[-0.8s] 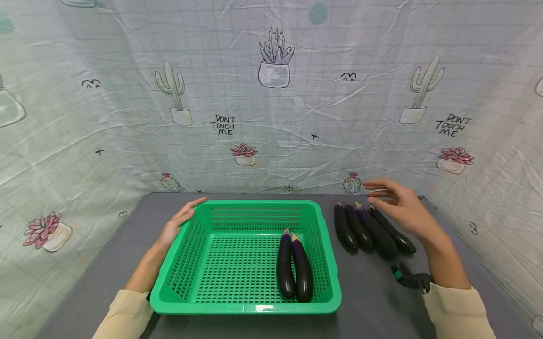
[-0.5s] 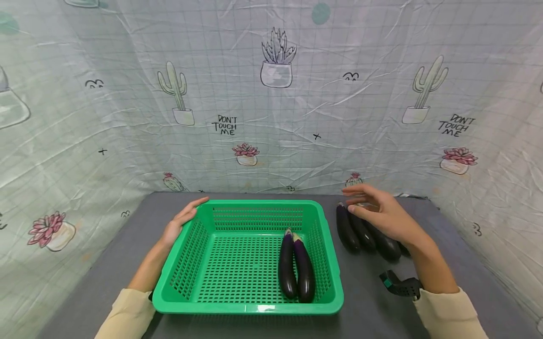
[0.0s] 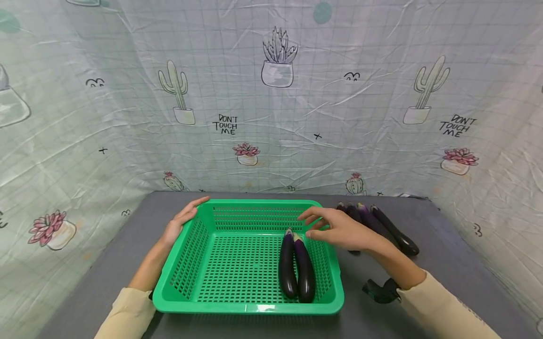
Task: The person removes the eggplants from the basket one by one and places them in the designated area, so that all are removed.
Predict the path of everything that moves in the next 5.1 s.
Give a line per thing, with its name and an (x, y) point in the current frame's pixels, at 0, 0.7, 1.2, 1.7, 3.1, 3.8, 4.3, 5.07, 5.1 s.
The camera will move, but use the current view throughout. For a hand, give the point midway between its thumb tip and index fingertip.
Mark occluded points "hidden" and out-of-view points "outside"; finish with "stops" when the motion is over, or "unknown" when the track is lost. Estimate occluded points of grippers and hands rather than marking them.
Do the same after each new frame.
dark purple eggplant: (287, 265) (287, 265) (287, 265) (279, 266) (263, 264) (270, 242) (288, 224) (330, 217) (331, 217)
right hand: (300, 228) (277, 233) (271, 235) (257, 250) (247, 250) (254, 228) (275, 211) (323, 201) (325, 201)

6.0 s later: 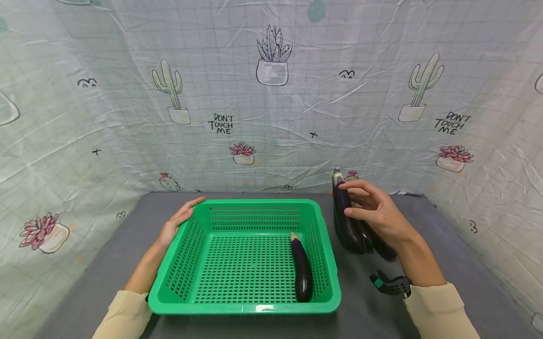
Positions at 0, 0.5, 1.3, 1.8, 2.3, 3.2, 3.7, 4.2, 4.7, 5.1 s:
dark purple eggplant: (345, 214) (355, 209) (386, 200) (397, 201) (408, 204) (412, 217) (410, 220) (408, 221) stops
right hand: (341, 200) (354, 196) (386, 186) (393, 188) (402, 191) (404, 202) (401, 204) (400, 206) (396, 209) (395, 210)

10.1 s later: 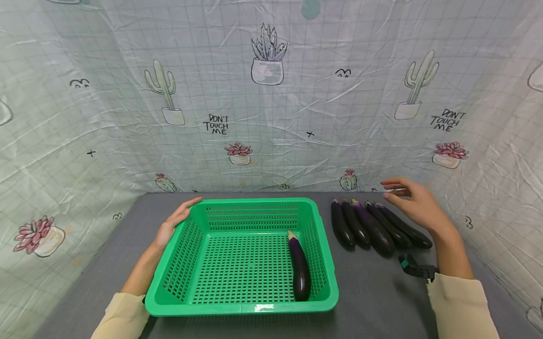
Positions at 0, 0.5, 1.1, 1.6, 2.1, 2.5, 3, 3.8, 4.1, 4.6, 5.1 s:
purple eggplant with pale stem: (300, 266) (300, 266) (300, 266) (300, 266) (300, 266) (296, 267) (296, 268) (299, 250) (303, 244) (313, 234) (330, 223)
right hand: (381, 188) (364, 185) (299, 208) (279, 236) (278, 251) (277, 258) (274, 255) (279, 235) (286, 228) (298, 215) (323, 203)

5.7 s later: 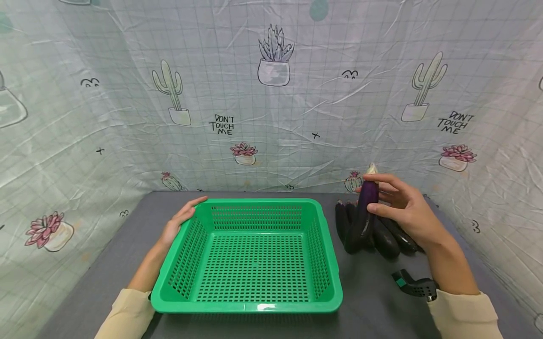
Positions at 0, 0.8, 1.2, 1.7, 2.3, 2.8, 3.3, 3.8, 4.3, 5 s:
purple eggplant with pale stem: (364, 211) (391, 206) (400, 203) (420, 202) (432, 209) (430, 216) (429, 221) (425, 225) (424, 227) (422, 228)
right hand: (366, 193) (394, 187) (401, 187) (420, 186) (425, 194) (421, 201) (418, 210) (418, 215) (417, 218) (415, 221)

